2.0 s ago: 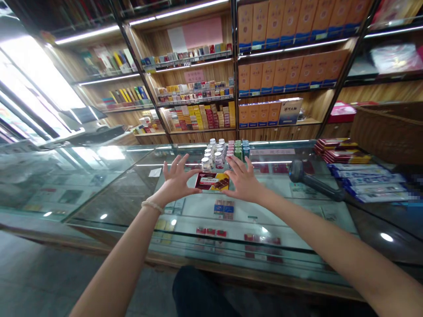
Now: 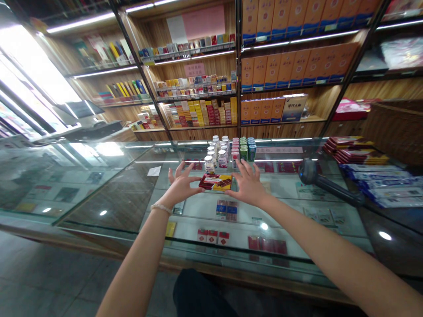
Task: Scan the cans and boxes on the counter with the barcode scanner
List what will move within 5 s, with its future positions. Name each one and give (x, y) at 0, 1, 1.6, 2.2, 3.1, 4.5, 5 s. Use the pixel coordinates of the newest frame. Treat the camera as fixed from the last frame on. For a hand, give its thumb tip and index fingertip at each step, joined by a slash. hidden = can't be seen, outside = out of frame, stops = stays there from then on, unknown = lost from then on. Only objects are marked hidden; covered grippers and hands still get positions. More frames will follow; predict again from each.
left hand: (204, 188)/(202, 180) (207, 189)/(197, 163) (210, 183)/(198, 157) (249, 177)/(244, 151) (279, 170)/(275, 152) (278, 169)/(274, 154) (275, 166)/(272, 153)
right hand: (225, 191)/(232, 176) (222, 191)/(228, 164) (223, 189)/(225, 163) (278, 179)/(278, 155) (322, 169)/(321, 152) (375, 153)/(378, 137) (382, 152)/(374, 143)

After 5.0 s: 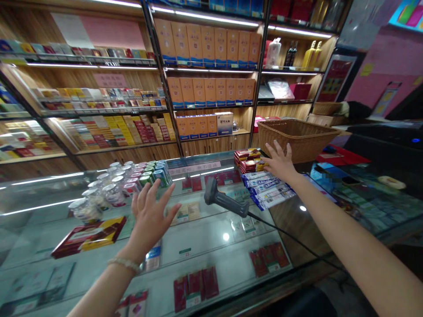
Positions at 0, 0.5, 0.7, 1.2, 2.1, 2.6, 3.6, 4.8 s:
red and yellow flat snack box: (252, 164) (252, 164) (252, 164) (252, 164) (254, 162) (254, 162) (253, 161) (195, 182)
left hand: (175, 203)/(174, 187) (177, 203)/(174, 188) (180, 199)/(178, 184) (245, 163)/(241, 151) (254, 168)/(244, 161) (252, 171)/(245, 160) (249, 170)/(249, 154) (181, 197)/(176, 176)
right hand: (266, 166)/(261, 159) (265, 166)/(261, 164) (266, 167)/(262, 165) (266, 165)/(264, 159) (265, 168)/(263, 164) (265, 168)/(263, 164) (259, 171)/(261, 155) (206, 190)/(207, 169)

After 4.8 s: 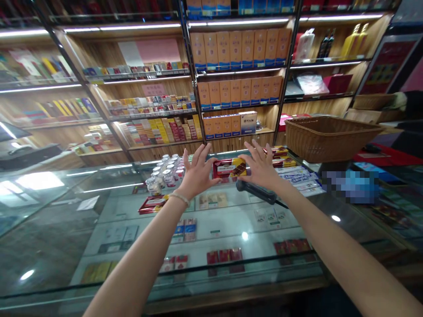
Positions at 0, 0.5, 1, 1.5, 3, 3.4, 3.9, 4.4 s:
red and yellow flat snack box: (230, 168) (226, 178) (223, 182) (223, 182) (226, 181) (226, 178) stops
left hand: (220, 179)/(216, 162) (218, 189)/(213, 173) (214, 193)/(211, 176) (215, 192)/(211, 176) (217, 195)/(212, 180) (213, 186)/(210, 182) (211, 182)/(209, 185) (213, 183)/(211, 186)
right hand: (238, 176)/(240, 158) (234, 186)/(236, 168) (236, 191)/(237, 171) (236, 190)/(237, 171) (241, 176)/(238, 176) (238, 177)/(239, 177) (235, 181)/(238, 163) (233, 186)/(235, 169)

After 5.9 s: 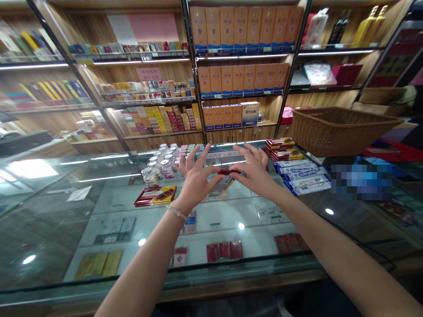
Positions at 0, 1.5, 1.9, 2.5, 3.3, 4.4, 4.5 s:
red and yellow flat snack box: (223, 179) (221, 166) (219, 167) (219, 169) (218, 162) stops
dark gray handheld barcode scanner: (248, 178) (248, 178) (248, 178) (248, 176) (264, 189) (248, 192) (248, 192)
left hand: (223, 175)/(218, 175) (206, 167)/(204, 172) (204, 168)/(204, 172) (207, 171)/(207, 172) (203, 167)/(203, 169) stops
right hand: (230, 172)/(230, 174) (238, 169)/(241, 158) (244, 187)/(255, 164) (253, 185)/(254, 179) (253, 194)/(256, 192) (246, 202)/(247, 198) (245, 202)/(247, 195)

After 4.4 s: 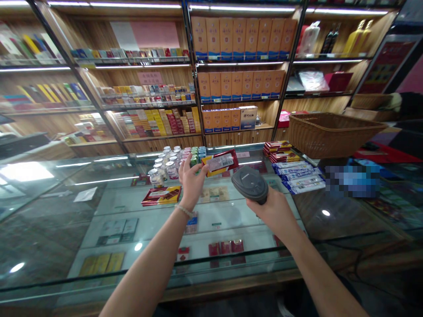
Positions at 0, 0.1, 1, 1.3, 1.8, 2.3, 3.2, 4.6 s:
red and yellow flat snack box: (221, 163) (221, 163) (214, 161) (213, 159) (215, 161) (216, 162) (221, 163) (225, 171)
dark gray handheld barcode scanner: (252, 188) (252, 188) (251, 172) (250, 173) (246, 176) stops
left hand: (206, 166)/(206, 169) (205, 166)/(206, 169) (200, 165)/(201, 167) (199, 164)/(200, 166) (201, 164)/(201, 167) (201, 165)/(202, 168) (205, 165)/(206, 168) (225, 184)/(221, 158)
right hand: (249, 198)/(250, 196) (248, 199)/(249, 193) (255, 181)/(252, 168) (252, 182)/(249, 169) (248, 186)/(245, 171) (247, 186)/(245, 171) (237, 174)/(239, 149) (236, 178)/(236, 161)

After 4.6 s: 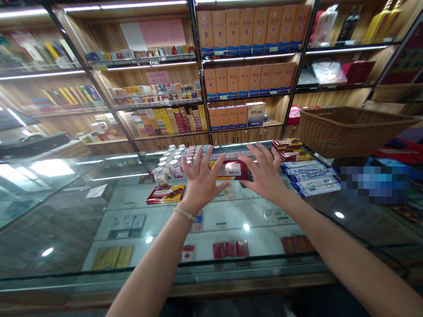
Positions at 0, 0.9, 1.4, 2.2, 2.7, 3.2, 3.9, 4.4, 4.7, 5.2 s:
red and yellow flat snack box: (229, 170) (234, 176) (229, 174) (231, 167) (225, 167) (196, 181) (167, 191) (165, 195) stops
left hand: (228, 184)/(224, 157) (235, 190)/(231, 165) (238, 188)/(230, 163) (223, 180)/(214, 157) (214, 180)/(206, 157) (188, 192)/(179, 170) (159, 203)/(151, 181) (157, 204)/(152, 185) (158, 206)/(154, 187) (160, 206)/(155, 189)
right hand: (241, 178)/(240, 160) (237, 186)/(235, 159) (237, 182)/(238, 166) (245, 177)/(246, 159) (239, 177)/(241, 159) (211, 190)/(212, 172) (181, 198)/(183, 179) (177, 200)/(180, 184) (177, 201)/(181, 185) (178, 201)/(182, 187)

